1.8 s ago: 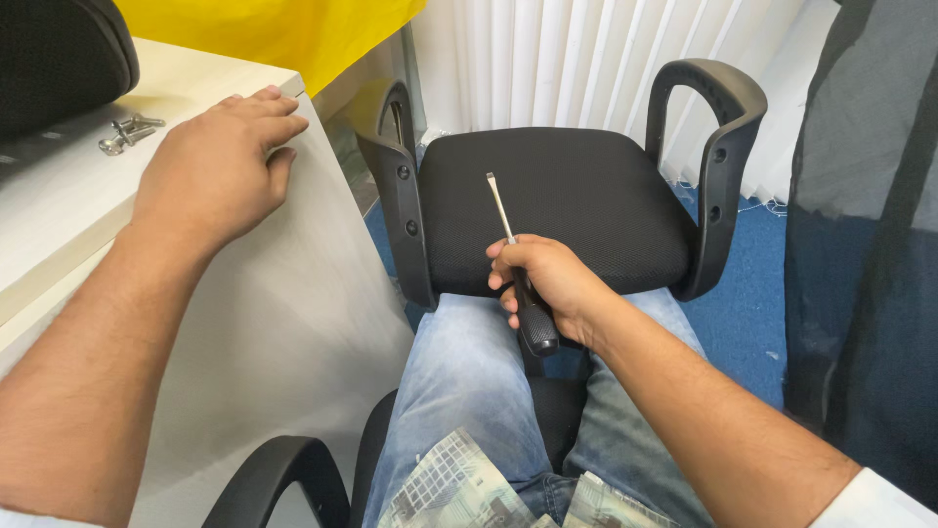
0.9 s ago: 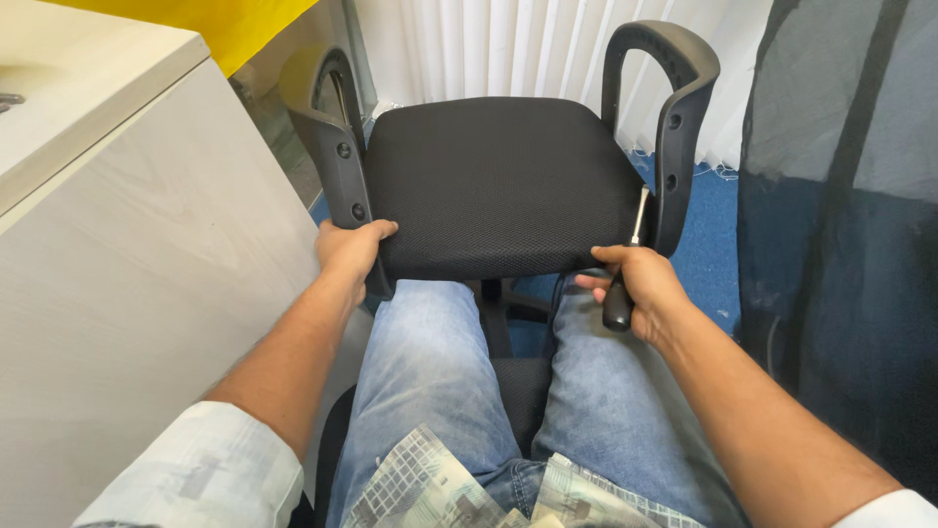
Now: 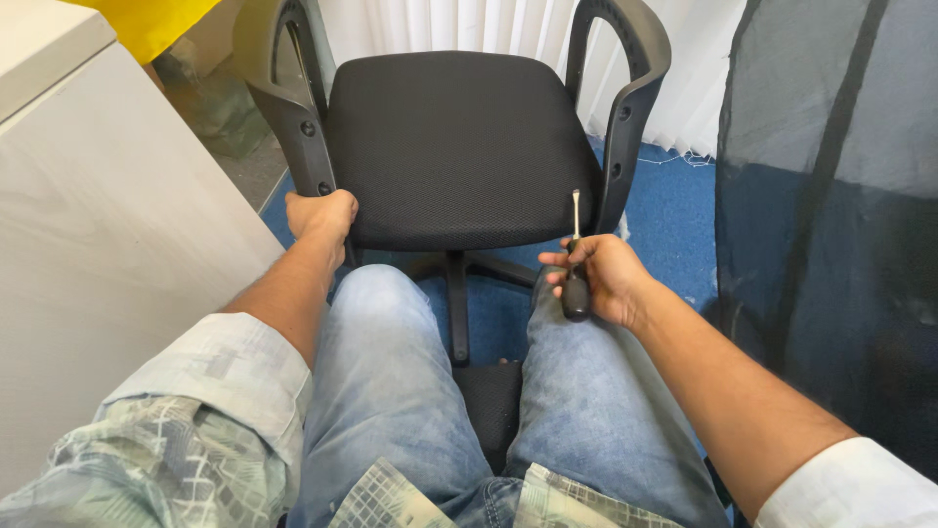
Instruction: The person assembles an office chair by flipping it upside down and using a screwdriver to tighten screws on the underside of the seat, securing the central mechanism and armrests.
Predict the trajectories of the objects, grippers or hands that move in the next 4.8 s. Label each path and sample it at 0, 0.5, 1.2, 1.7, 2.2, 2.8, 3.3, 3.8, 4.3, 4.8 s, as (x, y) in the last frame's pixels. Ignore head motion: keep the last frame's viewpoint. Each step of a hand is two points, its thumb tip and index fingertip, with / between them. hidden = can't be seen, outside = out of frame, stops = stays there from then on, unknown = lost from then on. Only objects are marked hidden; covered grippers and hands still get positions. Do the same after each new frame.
black-handled screwdriver: (576, 257) (551, 243) (452, 237) (336, 122) (308, 105) (301, 107) (98, 58) outside outside outside
left hand: (349, 212)/(317, 199) (343, 230)/(305, 215) (452, 199)/(471, 224) (344, 146)/(337, 144) (318, 124)/(257, 67) (330, 132)/(295, 125) (73, 68)/(104, 59) outside outside outside
right hand: (574, 259)/(562, 244) (554, 251)/(537, 249) (450, 250)/(450, 212) (578, 136)/(581, 135) (615, 134)/(684, 83) (601, 135)/(668, 87) (403, 145)/(416, 121) (246, 170)/(266, 132) (254, 193)/(272, 169) (299, 195)/(308, 178)

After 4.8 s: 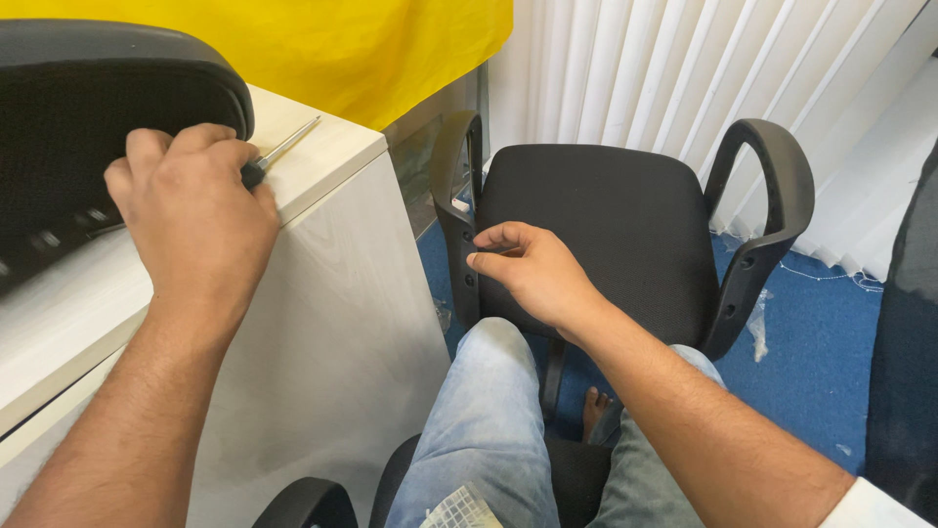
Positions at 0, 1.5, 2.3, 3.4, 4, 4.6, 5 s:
black-handled screwdriver: (249, 175) hidden hidden hidden hidden (266, 187) (266, 187)
black office chair with armrests and no backrest: (598, 242) (596, 239) (584, 243) (597, 229) (634, 199) (657, 193) (669, 200)
left hand: (247, 186)/(252, 165) (511, 224)/(467, 246) (488, 197)/(459, 227) (461, 175)/(469, 192) (471, 156)/(479, 178) (470, 157)/(492, 167) (477, 180)/(500, 180)
right hand: (474, 260)/(476, 245) (707, 226)/(715, 255) (704, 226)/(714, 264) (749, 197)/(734, 228) (821, 207)/(761, 229) (862, 229)/(796, 229) (845, 259)/(802, 253)

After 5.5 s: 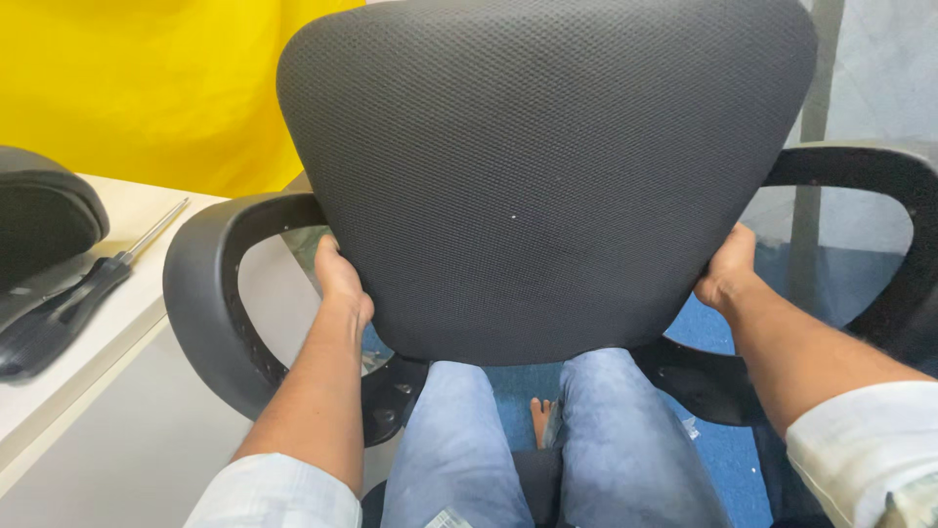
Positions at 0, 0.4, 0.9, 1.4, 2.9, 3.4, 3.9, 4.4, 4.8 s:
black office chair with armrests and no backrest: (535, 191) (541, 207) (541, 269) (552, 302) (519, 351) (511, 371) (552, 438) (551, 396) (545, 407)
left hand: (337, 236)/(364, 229) (309, 254)/(341, 246) (321, 304)/(325, 283) (326, 313)/(332, 296) (313, 318)/(318, 298) (334, 334)/(333, 317) outside (453, 322)/(404, 301) (440, 331)/(400, 325)
right hand: (717, 214)/(681, 209) (744, 236)/(708, 223) (799, 276)/(735, 269) (772, 295)/(737, 296) (565, 364)/(595, 359) (623, 522)/(560, 399) outside/(577, 419) outside/(563, 471) outside/(566, 520)

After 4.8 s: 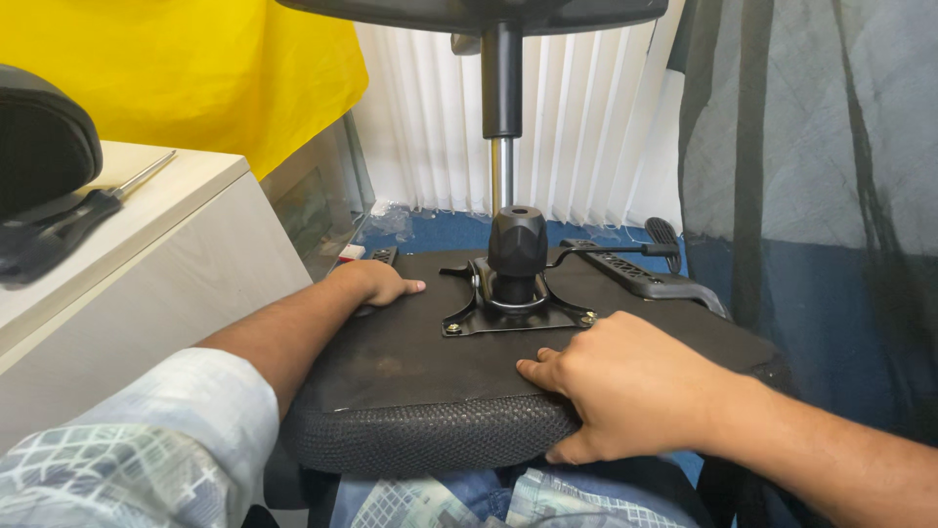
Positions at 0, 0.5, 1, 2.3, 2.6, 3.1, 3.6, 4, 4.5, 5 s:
black office chair with armrests and no backrest: (516, 326) (526, 338) (529, 341) (521, 345) (518, 363) (520, 342) (511, 343) (516, 343) stops
left hand: (424, 286)/(387, 288) (393, 288)/(351, 272) (392, 283)/(365, 285) (381, 277)/(352, 290) (377, 286)/(341, 295) (379, 288)/(345, 302) (374, 299)/(339, 313) stops
right hand: (560, 458)/(528, 372) (644, 225)/(678, 236) (688, 207)/(679, 240) (679, 237)/(651, 288) (688, 263)/(666, 307) (675, 244)/(665, 288) (678, 235)/(662, 277) (671, 240)/(660, 276) (678, 249)/(662, 285) (674, 242)/(657, 279)

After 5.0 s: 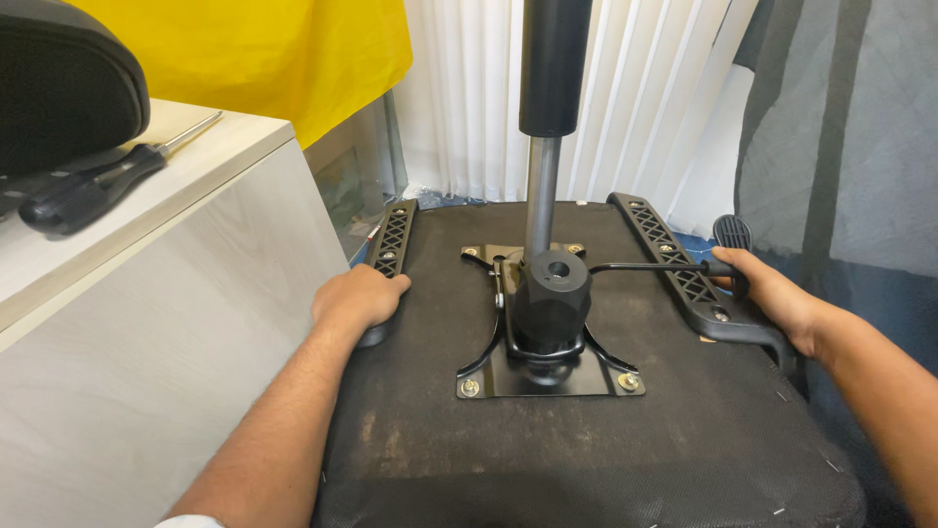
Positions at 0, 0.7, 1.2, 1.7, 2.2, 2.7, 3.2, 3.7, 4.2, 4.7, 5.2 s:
black-handled screwdriver: (132, 167) (132, 167) (132, 167) (132, 167) (132, 167) (132, 167) (154, 173) (163, 168) (318, 209) (496, 179) (741, 206)
left hand: (404, 277)/(372, 289) (406, 277)/(367, 284) (408, 269)/(373, 267) (402, 257)/(375, 242) (356, 193)/(337, 176) (222, 173)/(202, 145) (160, 206)/(139, 170) (159, 196)/(124, 161) (330, 225)/(307, 193) (413, 210)/(404, 177) (525, 368)/(510, 278)
right hand: (723, 252)/(699, 291) (548, 248)/(566, 252) (560, 251)/(572, 249) (588, 212)/(582, 214) (433, 181)/(431, 158) (317, 206)/(326, 168) (309, 231)/(316, 194) (330, 247)/(337, 217) (369, 249)/(349, 156) (482, 171)/(501, 132) (777, 152)/(802, 142)

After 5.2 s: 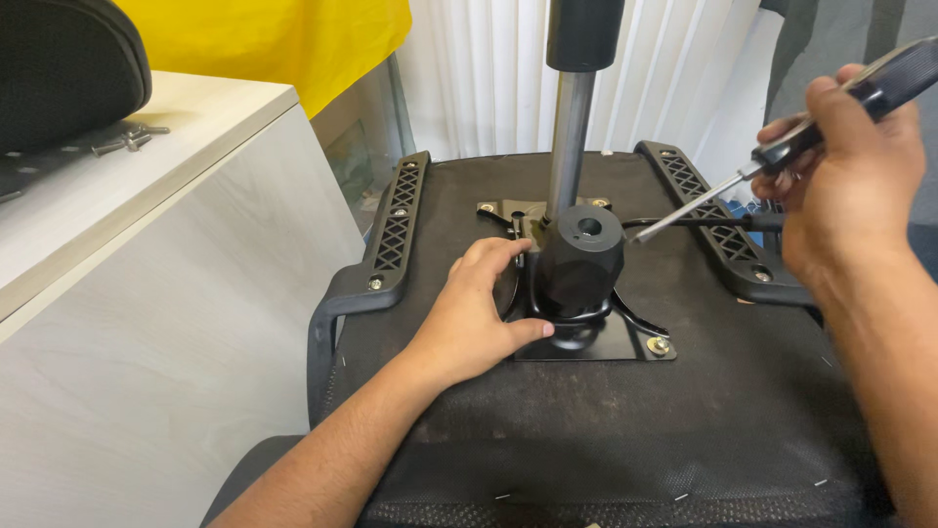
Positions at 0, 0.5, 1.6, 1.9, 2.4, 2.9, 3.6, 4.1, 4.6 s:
black-handled screwdriver: (784, 150) (772, 195) (686, 190) (649, 210) (560, 234) (507, 242) (482, 249) (464, 254) (462, 262)
left hand: (549, 333)/(530, 242) (480, 339)/(487, 316) (489, 351)/(485, 341) (485, 347)/(485, 337) (486, 345)/(490, 333) (485, 340)/(485, 332) (485, 340)/(481, 335) (484, 341)/(481, 338) (478, 336)/(479, 332)
right hand: (825, 89)/(852, 77) (849, 109)/(819, 114) (670, 105)/(701, 72) (642, 120)/(663, 103) (558, 158)/(594, 78) (490, 177)/(518, 94) (484, 181)/(471, 100) (446, 186)/(450, 99) (434, 188)/(442, 117)

